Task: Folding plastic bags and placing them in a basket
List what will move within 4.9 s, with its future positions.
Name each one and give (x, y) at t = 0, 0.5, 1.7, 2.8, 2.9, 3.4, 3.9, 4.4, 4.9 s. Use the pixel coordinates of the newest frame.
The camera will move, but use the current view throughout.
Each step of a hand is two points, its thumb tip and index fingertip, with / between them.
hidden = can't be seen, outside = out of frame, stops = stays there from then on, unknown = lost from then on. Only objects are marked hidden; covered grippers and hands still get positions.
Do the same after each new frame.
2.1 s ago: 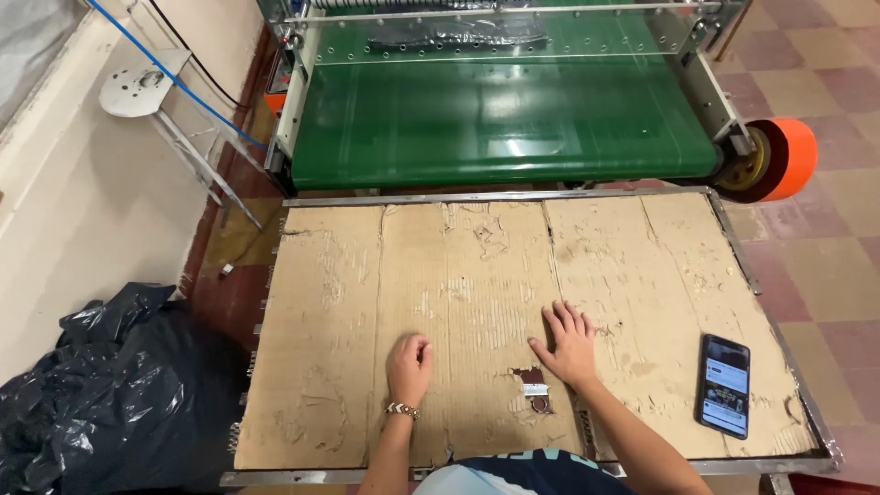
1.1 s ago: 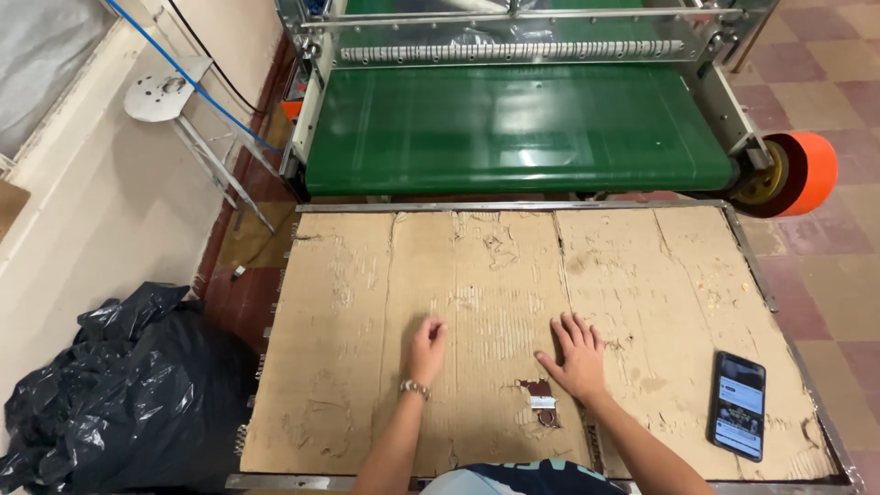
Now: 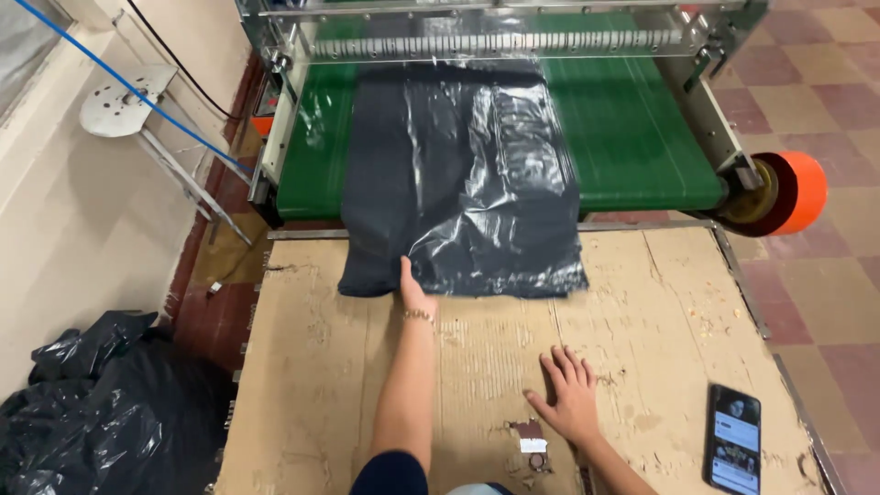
black plastic bag: (462, 182) (486, 360) (492, 395) (470, 417) (464, 403) (432, 316) (457, 308) (467, 303) (439, 266)
left hand: (405, 255)/(425, 253) (400, 450)/(390, 443) (332, 438)/(323, 449) (411, 393)/(384, 360) (454, 374)/(444, 342) (443, 327)/(431, 293) (449, 322)/(433, 292) (438, 279)/(437, 280) (326, 275)/(337, 289)
right hand: (526, 392)/(541, 354) (581, 355)/(622, 323) (603, 414)/(615, 394) (535, 392)/(545, 355) (472, 398)/(472, 354) (473, 326)/(472, 295) (545, 236)/(578, 222) (556, 234)/(567, 216) (580, 303)/(577, 296)

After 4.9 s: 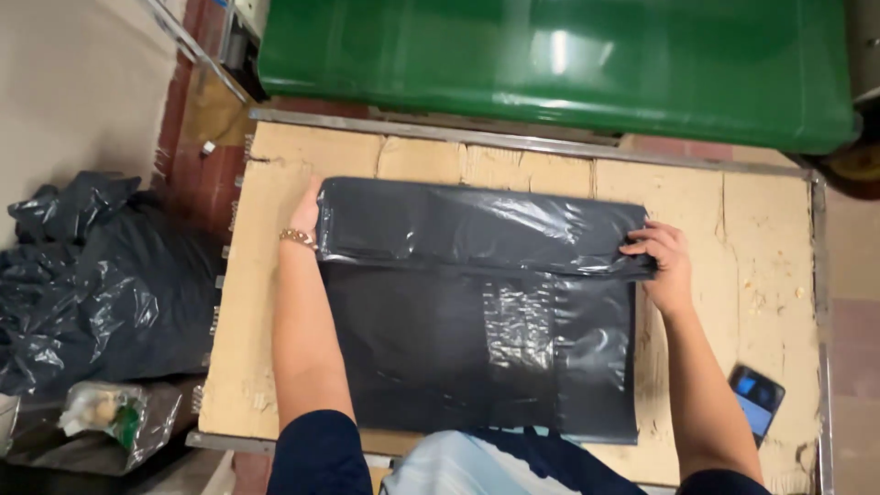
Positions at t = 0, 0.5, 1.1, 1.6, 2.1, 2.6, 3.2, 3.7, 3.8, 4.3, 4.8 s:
black plastic bag: (481, 309) (473, 313) (480, 304) (479, 311) (472, 332) (469, 331) (468, 323) (471, 321) (470, 317) (474, 313) (464, 349)
left hand: (324, 170)/(337, 185) (427, 207)/(423, 178) (353, 184)/(352, 168) (305, 218)/(301, 219) (329, 381)/(330, 373) (357, 387)/(345, 361) (374, 336)/(336, 308) (463, 319)/(451, 271) (452, 314)/(433, 261) (370, 339)/(342, 290) (431, 445)/(413, 430)
right hand: (622, 255)/(621, 247) (518, 231)/(517, 201) (604, 204)/(609, 195) (662, 240)/(667, 228) (608, 378)/(613, 374) (557, 394)/(567, 374) (525, 358)/(551, 318) (468, 301)/(486, 259) (478, 293)/(498, 253) (571, 283)/(615, 253) (434, 423)/(419, 398)

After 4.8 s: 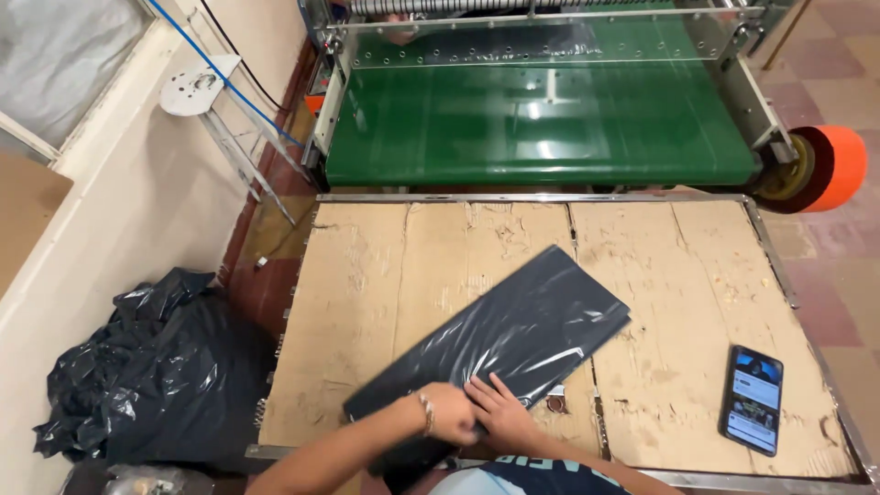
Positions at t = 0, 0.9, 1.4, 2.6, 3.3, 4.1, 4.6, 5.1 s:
black plastic bag: (495, 351) (552, 337) (549, 333) (547, 348) (519, 363) outside outside outside
left hand: (476, 437)/(458, 432) (479, 336)/(474, 336) (529, 365)/(529, 334) (502, 339)/(488, 313) (441, 350)/(433, 373) (482, 457)/(493, 484) outside outside
right hand: (476, 428)/(461, 401) (568, 381)/(566, 396) (514, 418)/(528, 369) (557, 312)/(584, 298) (557, 344)/(568, 335) outside outside outside

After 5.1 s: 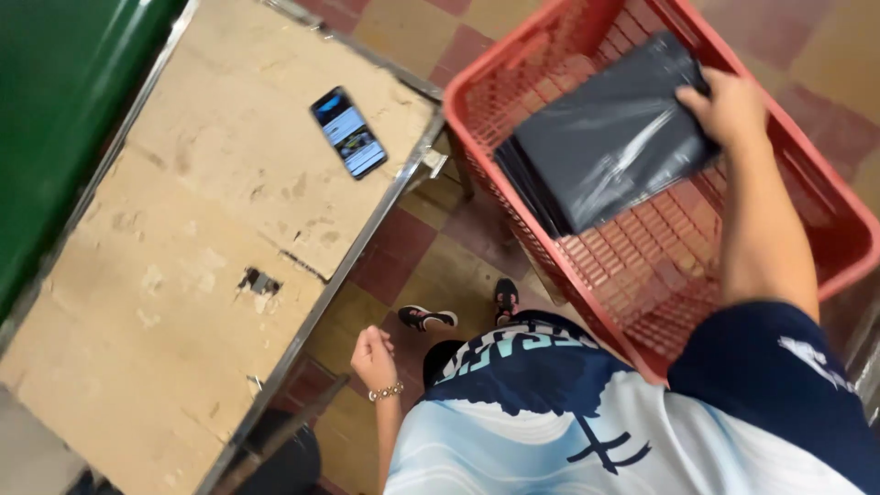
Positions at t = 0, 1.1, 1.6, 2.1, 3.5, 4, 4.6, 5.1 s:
black plastic bag: (616, 135) (618, 142) (478, 208) (478, 208) hidden hidden hidden hidden
left hand: (371, 328)/(389, 339) (363, 315)/(375, 331) (247, 387)/(263, 325) (186, 437)/(180, 423) (192, 346)/(184, 349) (175, 357)/(175, 360) stops
right hand: (679, 90)/(698, 74) (573, 147)/(587, 88) (485, 46)/(485, 13) (246, 251)/(224, 196) (242, 264)/(226, 217) stops

